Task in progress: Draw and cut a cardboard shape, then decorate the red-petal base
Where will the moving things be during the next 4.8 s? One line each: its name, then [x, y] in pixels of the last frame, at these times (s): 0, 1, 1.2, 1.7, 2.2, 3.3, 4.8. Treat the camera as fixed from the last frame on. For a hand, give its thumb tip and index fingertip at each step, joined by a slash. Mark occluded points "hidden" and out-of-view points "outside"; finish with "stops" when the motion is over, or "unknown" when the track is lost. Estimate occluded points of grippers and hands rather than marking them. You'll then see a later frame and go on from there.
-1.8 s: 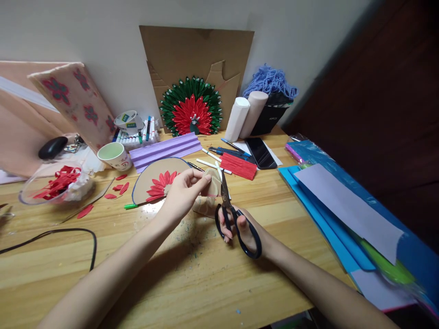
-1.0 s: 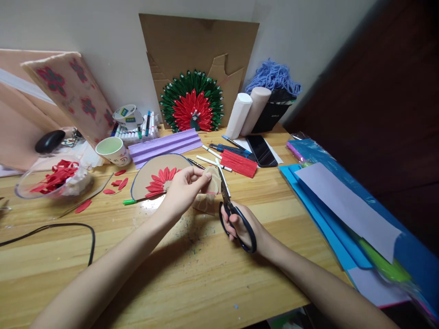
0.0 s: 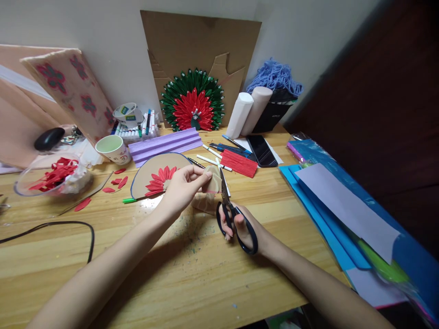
black-handled scissors: [227, 202] [253, 188] [253, 194] [251, 190] [247, 185] [249, 198] [226, 204]
small cut-out cardboard shape: [214, 179] [223, 192] [226, 195] [228, 200] [233, 206] [230, 214] [223, 187]
left hand: [214, 173]/[208, 177] [227, 186]/[224, 191] [228, 187]/[225, 197] [229, 190]/[227, 195] [233, 197]/[233, 204] [238, 207]/[233, 215] [220, 181]/[215, 185]
right hand: [242, 219]/[222, 222] [230, 195]/[232, 195] [231, 198]/[234, 197] [233, 196]/[235, 197] [238, 199]/[237, 202] [228, 210]/[232, 204] [245, 199]/[212, 227]

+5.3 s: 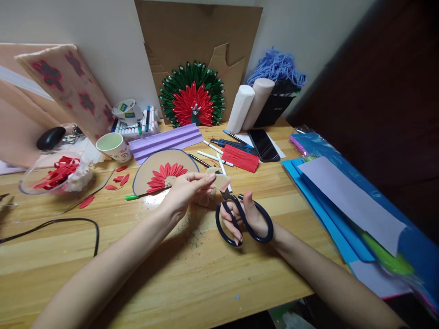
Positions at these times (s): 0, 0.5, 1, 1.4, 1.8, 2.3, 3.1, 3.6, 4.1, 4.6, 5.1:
black-handled scissors: [230, 199] [234, 190] [236, 208] [237, 201] [238, 197] [242, 188] [235, 189] [237, 188] [250, 170] [257, 171] [230, 199]
small cut-out cardboard shape: [220, 181] [218, 179] [197, 182] [205, 184] [204, 173] [205, 190] [196, 188] [194, 188] [217, 168] [228, 186] [202, 168]
left hand: [217, 175]/[212, 182] [215, 171]/[211, 174] [206, 169]/[204, 179] [212, 179]/[217, 183] [205, 161]/[211, 171] [209, 184]/[200, 198] [198, 176]/[193, 187] [199, 174]/[190, 188] [214, 184]/[230, 163] [227, 181]/[228, 177] [206, 160]/[206, 161]
right hand: [250, 189]/[228, 220] [248, 188]/[228, 207] [257, 236]/[251, 224] [242, 234]/[248, 214] [228, 216]/[241, 211] [238, 208]/[249, 189] [232, 207]/[247, 194] [231, 203]/[255, 196] [259, 163]/[235, 182] [235, 181]/[237, 186] [242, 211]/[230, 221]

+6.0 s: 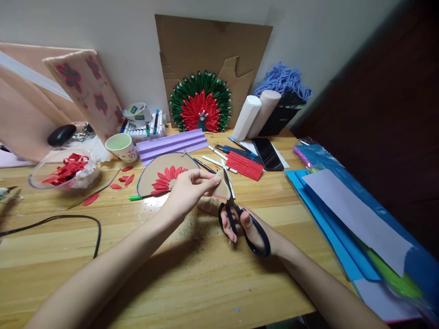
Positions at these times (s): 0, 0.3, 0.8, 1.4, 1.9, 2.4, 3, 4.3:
black-handled scissors: [232, 204] [233, 204] [236, 204] [236, 205] [234, 203] [266, 182] [260, 185] [246, 185]
small cut-out cardboard shape: [222, 185] [225, 186] [228, 186] [228, 186] [226, 182] [235, 194] [237, 206] [233, 206]
left hand: [223, 179]/[217, 181] [227, 182]/[219, 185] [226, 183]/[218, 184] [226, 182]/[218, 184] [225, 177]/[216, 180] [237, 190]/[230, 187] [241, 195]/[233, 198] [236, 194]/[232, 199]
right hand: [249, 213]/[224, 226] [250, 213]/[222, 227] [257, 216]/[230, 228] [249, 223]/[233, 225] [260, 224]/[227, 225] [239, 189]/[239, 188] [235, 198]/[235, 197] [236, 199]/[238, 203]

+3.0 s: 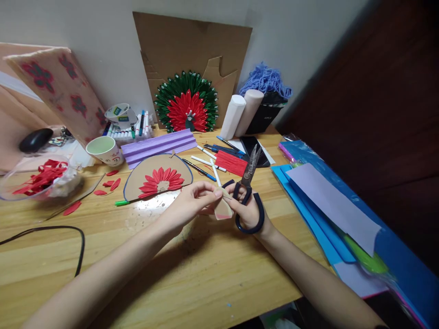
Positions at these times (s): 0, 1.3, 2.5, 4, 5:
black-handled scissors: [246, 183] [232, 183] [244, 186] [199, 169] [142, 167]
small cut-out cardboard shape: [224, 205] [221, 205] [216, 193] [112, 148] [103, 128]
left hand: [227, 193]/[220, 197] [223, 193]/[220, 198] [218, 182]/[216, 192] [102, 130]/[120, 145] [112, 135]/[111, 147]
right hand: [221, 197]/[223, 196] [223, 198]/[225, 202] [222, 197]/[222, 202] [196, 161]/[185, 182] [129, 160]/[128, 190]

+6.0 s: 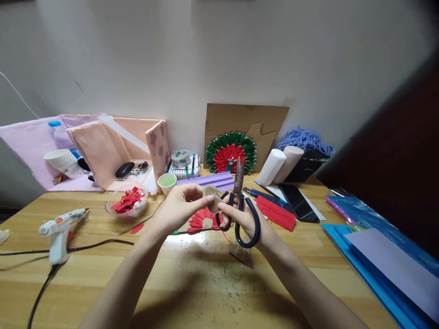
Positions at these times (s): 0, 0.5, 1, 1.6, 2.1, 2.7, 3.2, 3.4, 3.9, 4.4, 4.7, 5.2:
black-handled scissors: [237, 194] [236, 192] [220, 204] [223, 208] [222, 207] [221, 206] [219, 208] [218, 209] [218, 209] stops
small cut-out cardboard shape: [213, 198] [213, 186] [214, 183] [218, 186] [217, 185] [210, 180] [205, 177] [203, 178] [208, 183] stops
left hand: [217, 197]/[211, 205] [213, 188]/[202, 197] [217, 187]/[211, 196] [221, 190]/[214, 203] [222, 192]/[217, 202] [212, 186]/[208, 194] [204, 180]/[202, 185] [200, 178]/[199, 183] [206, 180]/[201, 190] [206, 180]/[201, 190] [206, 179]/[200, 187] [209, 181]/[201, 190]
right hand: [218, 203]/[222, 208] [224, 191]/[220, 205] [223, 203]/[198, 222] [228, 212]/[201, 230] unknown

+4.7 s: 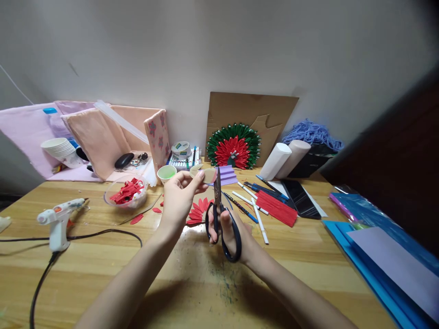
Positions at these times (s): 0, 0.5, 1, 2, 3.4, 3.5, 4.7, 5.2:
black-handled scissors: [218, 203] [221, 202] [218, 203] [245, 187] [222, 211] [221, 211] [224, 207] [273, 195]
small cut-out cardboard shape: [207, 175] [209, 176] [199, 172] [214, 182] [202, 186] [202, 187] [199, 186] [210, 187]
left hand: [206, 172]/[200, 180] [210, 173]/[201, 183] [199, 167]/[195, 174] [221, 186]/[219, 192] [213, 177]/[203, 191] [211, 177]/[202, 191] [208, 176]/[199, 190] [211, 176]/[218, 183]
right hand: [225, 213]/[216, 238] [221, 214]/[215, 227] [209, 215]/[213, 227] [231, 188]/[223, 198] [230, 220]/[216, 243] [230, 220]/[216, 244] [226, 220]/[221, 233] [261, 202]/[277, 213]

